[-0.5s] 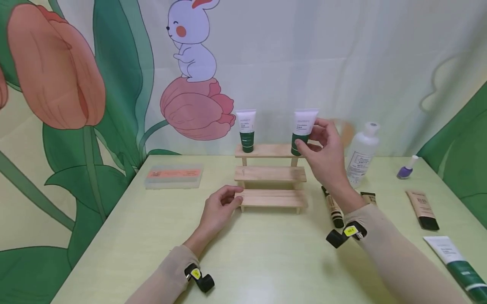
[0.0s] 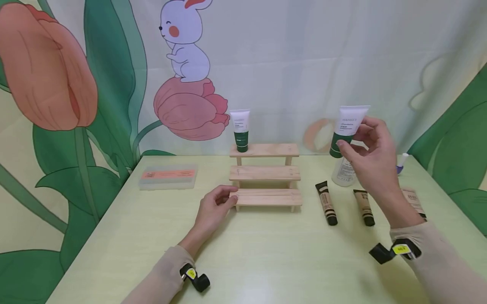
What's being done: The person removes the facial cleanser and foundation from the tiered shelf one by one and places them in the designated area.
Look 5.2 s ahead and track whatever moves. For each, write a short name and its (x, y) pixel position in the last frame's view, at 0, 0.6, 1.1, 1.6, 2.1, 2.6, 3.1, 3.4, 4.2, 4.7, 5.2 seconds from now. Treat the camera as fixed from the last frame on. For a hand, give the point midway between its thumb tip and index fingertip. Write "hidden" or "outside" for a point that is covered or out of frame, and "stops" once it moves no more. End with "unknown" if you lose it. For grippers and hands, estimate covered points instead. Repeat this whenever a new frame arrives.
white and green facial cleanser tube: (347, 130) (406, 145) (414, 184) (411, 224) (399, 252) (393, 257) (398, 260) (384, 254) stops
right hand: (338, 132) (386, 148) (393, 180) (391, 213) (383, 232) (375, 239) (387, 230) (388, 208) (324, 150) (281, 135) (254, 129)

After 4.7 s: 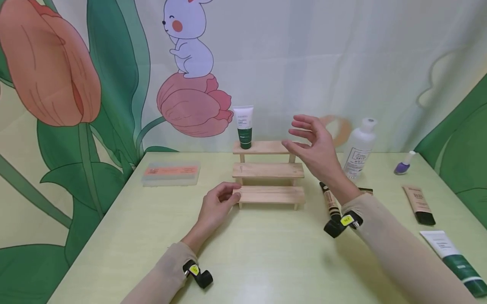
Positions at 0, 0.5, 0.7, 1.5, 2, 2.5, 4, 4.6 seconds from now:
white and green facial cleanser tube: (244, 127) (244, 127) (245, 128) (249, 128) (278, 121) (331, 121) (360, 224) (350, 259)
right hand: (285, 132) (257, 126) (250, 126) (249, 129) (275, 124) (324, 123) (350, 212) (339, 238)

